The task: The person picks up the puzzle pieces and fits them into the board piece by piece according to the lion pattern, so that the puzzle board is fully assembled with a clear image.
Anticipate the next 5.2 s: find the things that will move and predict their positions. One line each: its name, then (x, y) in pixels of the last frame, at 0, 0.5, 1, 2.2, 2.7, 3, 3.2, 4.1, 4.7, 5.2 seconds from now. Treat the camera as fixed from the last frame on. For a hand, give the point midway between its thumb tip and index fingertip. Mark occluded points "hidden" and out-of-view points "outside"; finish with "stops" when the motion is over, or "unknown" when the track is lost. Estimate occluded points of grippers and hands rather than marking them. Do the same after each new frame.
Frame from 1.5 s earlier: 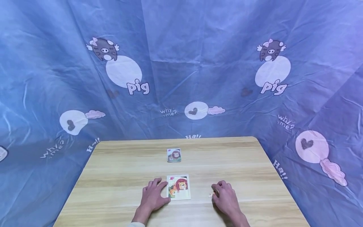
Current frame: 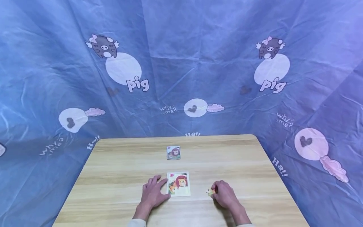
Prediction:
yellow and green puzzle piece: (210, 192) (207, 192) (202, 189) (186, 188) (181, 190) (180, 190) stops
right hand: (216, 197) (213, 195) (208, 191) (189, 188) (184, 190) (182, 190) (181, 190) (183, 189) (195, 184) (207, 185)

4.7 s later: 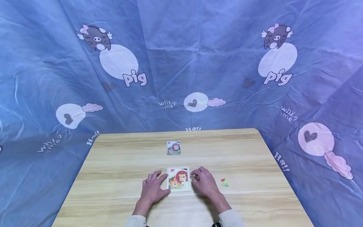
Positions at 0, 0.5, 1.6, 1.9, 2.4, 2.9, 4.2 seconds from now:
green and red puzzle piece: (224, 182) hidden (224, 182) (224, 182) (224, 182) (215, 180) (189, 182)
right hand: (195, 180) (207, 180) (228, 183) (230, 184) (229, 186) (222, 182) (194, 184)

